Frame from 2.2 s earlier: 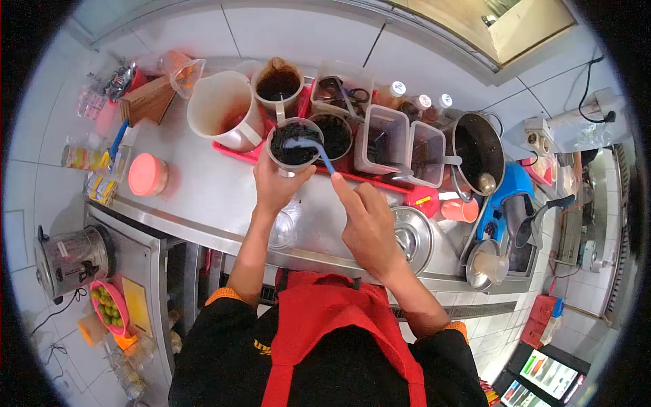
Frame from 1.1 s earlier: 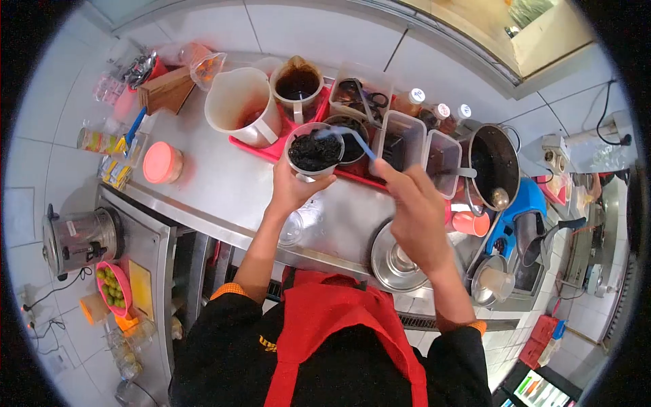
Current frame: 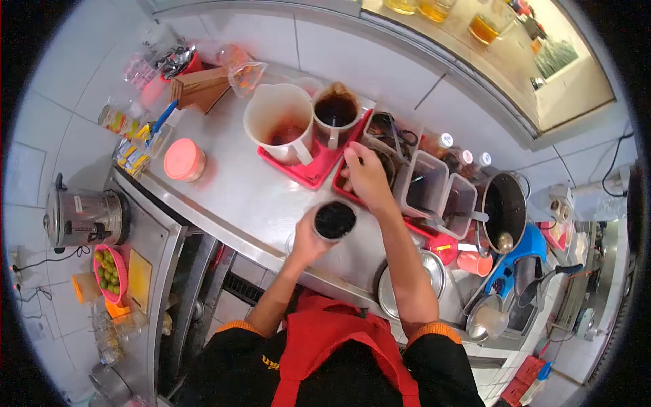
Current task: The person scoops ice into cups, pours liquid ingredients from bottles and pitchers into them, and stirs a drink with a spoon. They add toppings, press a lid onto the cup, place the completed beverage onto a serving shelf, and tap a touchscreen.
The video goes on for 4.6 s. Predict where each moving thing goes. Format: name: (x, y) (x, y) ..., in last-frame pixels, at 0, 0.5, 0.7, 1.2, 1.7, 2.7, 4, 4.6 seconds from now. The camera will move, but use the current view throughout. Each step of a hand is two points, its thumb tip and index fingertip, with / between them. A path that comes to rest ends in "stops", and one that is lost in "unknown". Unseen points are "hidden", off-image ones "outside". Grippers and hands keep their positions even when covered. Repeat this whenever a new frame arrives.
clear plastic drink cup: (333, 222) (339, 225) (338, 225) (340, 229) (350, 236) (364, 239) stops
brown-stained measuring pitcher: (336, 113) (345, 97) (379, 97) (390, 231) (393, 238) (419, 247) (424, 248) (429, 235)
left hand: (343, 236)/(330, 208) (356, 246)/(345, 210) (354, 243)/(343, 214) (355, 245)/(349, 213) (365, 250)/(357, 219) (376, 251)/(372, 221) (384, 254)/(372, 215) (385, 254)/(374, 212)
right hand: (347, 151)/(347, 146) (359, 114)/(353, 138) (415, 115)/(418, 144) (417, 242)/(438, 256) (407, 248)/(438, 256) (416, 258)/(454, 264) (421, 265)/(459, 267) (411, 274)/(446, 276)

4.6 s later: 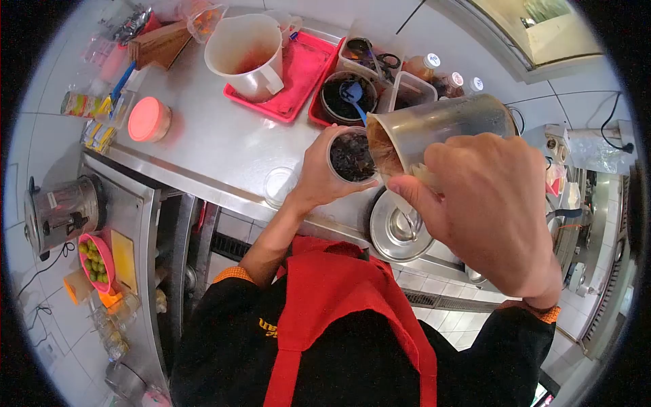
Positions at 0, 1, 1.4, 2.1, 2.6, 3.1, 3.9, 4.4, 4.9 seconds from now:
clear plastic drink cup: (352, 157) (340, 161) (338, 163) (337, 152) (338, 151) (320, 159) stops
brown-stained measuring pitcher: (432, 137) (458, 146) (482, 185) (463, 240) (450, 206) (416, 114) (137, 387) outside (118, 380)
left hand: (375, 181)/(357, 132) (363, 181)/(343, 137) (354, 184)/(334, 141) (354, 173)/(307, 149) (351, 178)/(316, 148) (264, 237)/(233, 223) (271, 356)/(285, 338) (275, 382)/(271, 368) (252, 384)/(254, 374)
right hand: (413, 192)/(457, 194) (507, 148)/(518, 189) (528, 194)/(523, 226) (514, 254)/(507, 269) (522, 225)/(507, 240) (507, 158)/(482, 185) (136, 385)/(143, 381) outside/(120, 406) (128, 390)/(126, 387)

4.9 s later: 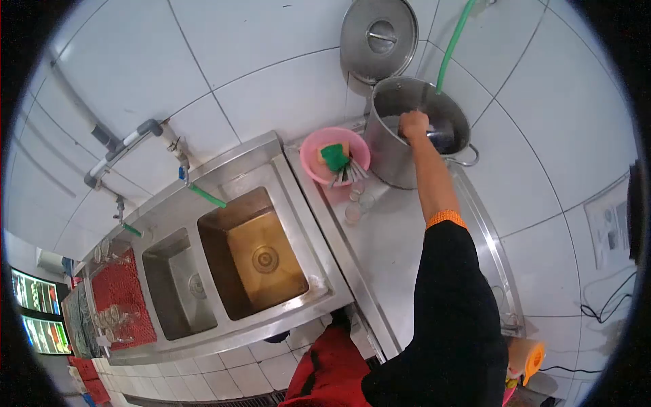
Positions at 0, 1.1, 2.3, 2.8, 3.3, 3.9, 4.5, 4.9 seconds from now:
brown-stained measuring pitcher: (432, 133) outside hidden hidden hidden outside stops
left hand: (254, 386)/(263, 388) (262, 359)/(267, 355) outside outside outside unknown

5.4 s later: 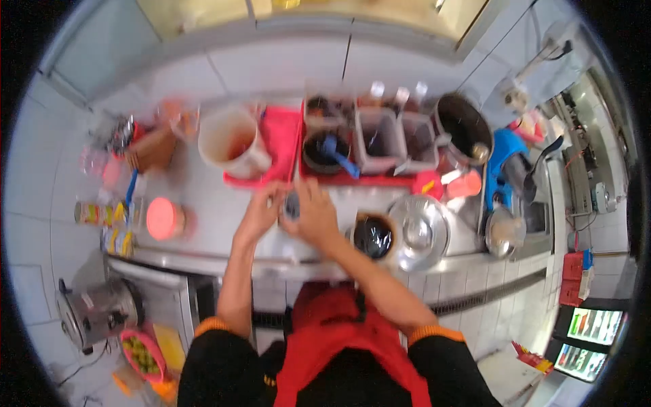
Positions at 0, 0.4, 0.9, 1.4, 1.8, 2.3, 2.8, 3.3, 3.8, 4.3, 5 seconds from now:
clear plastic drink cup: (293, 207) (304, 203) (303, 204) (303, 210) (290, 204) (276, 209) (284, 203) (299, 215) (305, 214) (307, 210) (311, 210)
clear plastic cup lid: (292, 205) (304, 210) (309, 211) (313, 210) (313, 208) (301, 206) (289, 204) (303, 212) (308, 214) (308, 210) (312, 207)
left hand: (285, 193)/(292, 189) (280, 187)/(298, 173) (299, 193)/(311, 183) (314, 195)/(319, 182) (313, 187)/(322, 182) (306, 180)/(318, 182) (300, 181)/(306, 185) (306, 205)/(313, 198) (312, 203)/(320, 201) (307, 195)/(318, 191) (308, 195)/(319, 190)
right hand: (284, 214)/(297, 182) (314, 184)/(334, 149) (316, 212)/(321, 195) (318, 206)/(315, 197) (313, 204)/(314, 187) (286, 216)/(309, 187) (281, 217)/(304, 181) (284, 230)/(298, 228) (306, 231)/(301, 234) (307, 215)/(317, 216) (303, 216)/(320, 211)

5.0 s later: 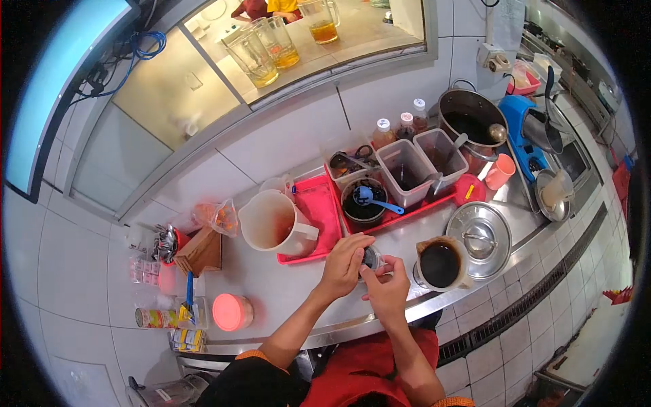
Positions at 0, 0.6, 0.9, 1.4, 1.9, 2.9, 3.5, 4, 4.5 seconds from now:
clear plastic drink cup: (371, 263) (369, 260) (372, 262) (382, 269) (385, 269) (402, 24) (366, 12) (365, 12) outside
clear plastic cup lid: (369, 258) (369, 256) (373, 259) (386, 265) (402, 165) outside outside outside outside
left hand: (362, 249)/(371, 241) (363, 250)/(371, 240) (363, 253)/(372, 240) (372, 238)/(376, 233) (390, 237)/(383, 235) (200, 337)/(196, 330) unknown
right hand: (365, 271)/(380, 260) (366, 273)/(369, 268) (365, 273)/(371, 263) (357, 292)/(386, 259) (351, 277)/(370, 251) (388, 34)/(406, 15) (359, 19)/(379, 2) (360, 23)/(383, 2) (454, 73)/(443, 28)

